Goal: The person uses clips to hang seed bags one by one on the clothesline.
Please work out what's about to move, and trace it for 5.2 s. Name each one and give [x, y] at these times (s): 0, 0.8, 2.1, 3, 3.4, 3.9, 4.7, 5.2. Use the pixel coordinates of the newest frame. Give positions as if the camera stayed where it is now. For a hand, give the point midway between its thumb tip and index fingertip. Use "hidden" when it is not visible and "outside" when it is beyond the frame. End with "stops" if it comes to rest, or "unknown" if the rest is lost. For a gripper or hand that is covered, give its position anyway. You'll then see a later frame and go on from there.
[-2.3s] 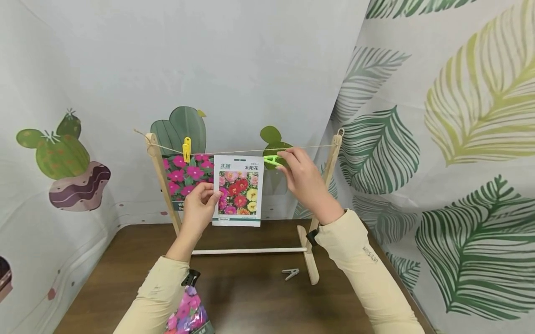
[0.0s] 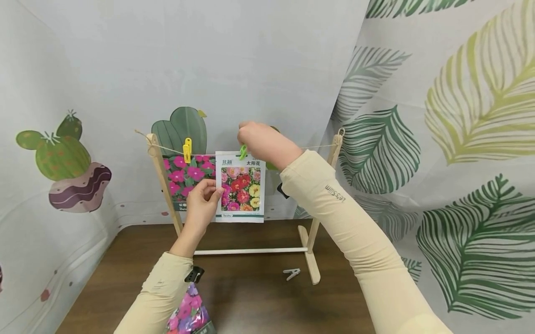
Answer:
left hand: [222, 188] [223, 188] [222, 195] [211, 199] [204, 200] [197, 211] [182, 231] [168, 247]
right hand: [246, 148] [245, 151] [241, 153] [247, 156] [254, 166] [270, 180] [291, 207] [298, 222]

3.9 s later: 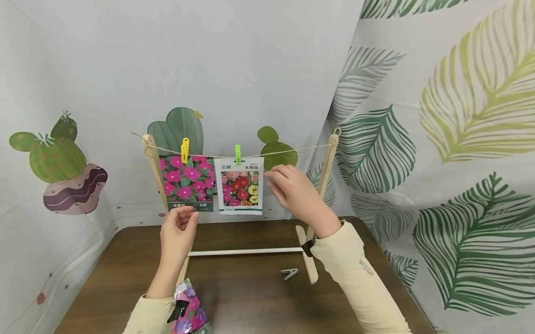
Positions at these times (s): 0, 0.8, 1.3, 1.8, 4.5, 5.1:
left hand: [194, 212] [179, 232] [165, 249] [164, 264] unknown
right hand: [267, 180] [289, 207] [295, 222] [293, 240] [283, 278] [285, 272]

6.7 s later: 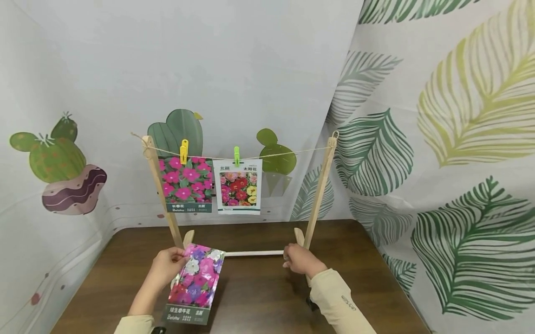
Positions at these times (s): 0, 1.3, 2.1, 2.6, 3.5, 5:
seed packet with pink, purple and white flowers: [196, 284] [215, 258] [224, 249] [228, 242] [241, 228] [269, 202]
gray clothespin: hidden [284, 248] hidden hidden [291, 215] [299, 186]
left hand: [186, 259] [205, 236] [215, 227] [218, 221] [231, 208] [256, 184]
right hand: [286, 263] [283, 247] [284, 238] [285, 232] [289, 215] [298, 186]

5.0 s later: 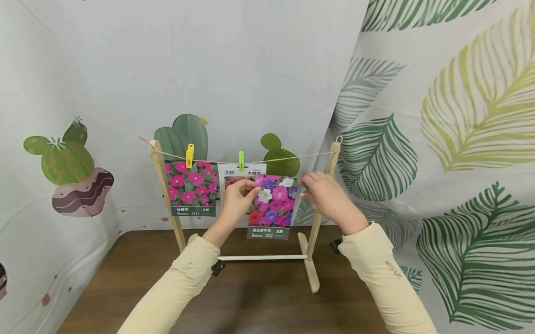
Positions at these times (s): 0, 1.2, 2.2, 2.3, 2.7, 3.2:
seed packet with pink, purple and white flowers: [273, 206] [286, 198] [288, 193] [288, 193] [288, 192] hidden
gray clothespin: [303, 190] [302, 160] [291, 153] [291, 154] [292, 155] hidden
left hand: [260, 188] [271, 179] [272, 175] stops
right hand: [302, 190] [301, 159] [296, 147] stops

